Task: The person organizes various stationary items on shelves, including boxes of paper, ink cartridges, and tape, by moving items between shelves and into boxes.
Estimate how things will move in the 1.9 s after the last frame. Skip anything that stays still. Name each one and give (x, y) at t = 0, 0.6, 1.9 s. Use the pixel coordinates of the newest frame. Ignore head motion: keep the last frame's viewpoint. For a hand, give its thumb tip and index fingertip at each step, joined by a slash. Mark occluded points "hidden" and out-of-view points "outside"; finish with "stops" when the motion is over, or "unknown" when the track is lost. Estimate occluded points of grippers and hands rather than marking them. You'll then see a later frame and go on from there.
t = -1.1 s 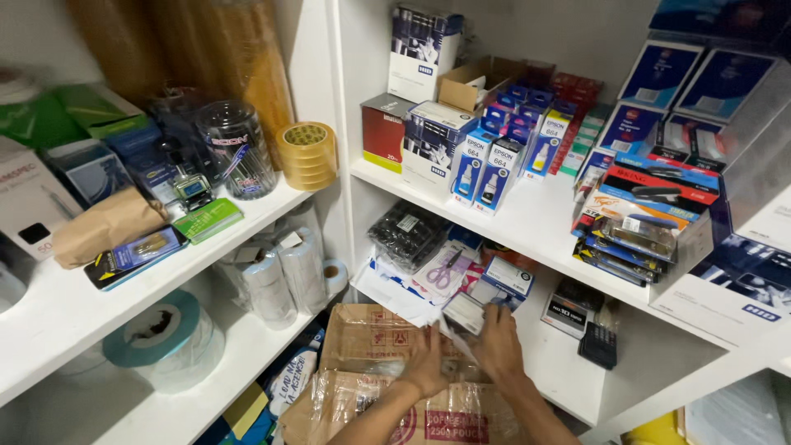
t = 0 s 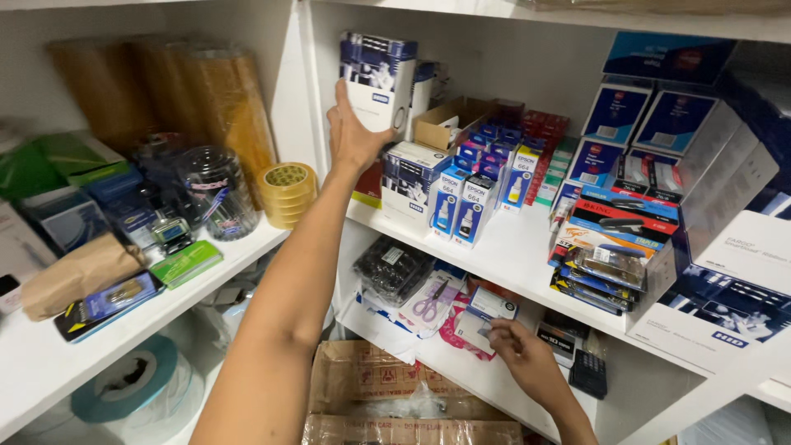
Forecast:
white and navy HID box: (377, 84) (377, 106) (375, 100)
bunch of small blue and white boxes: (484, 318) (486, 318) (463, 222)
left hand: (393, 133)/(340, 79) (399, 138)/(341, 109) (358, 177)/(344, 164)
right hand: (493, 336)/(488, 327) (508, 335)/(517, 316) (475, 240)/(504, 198)

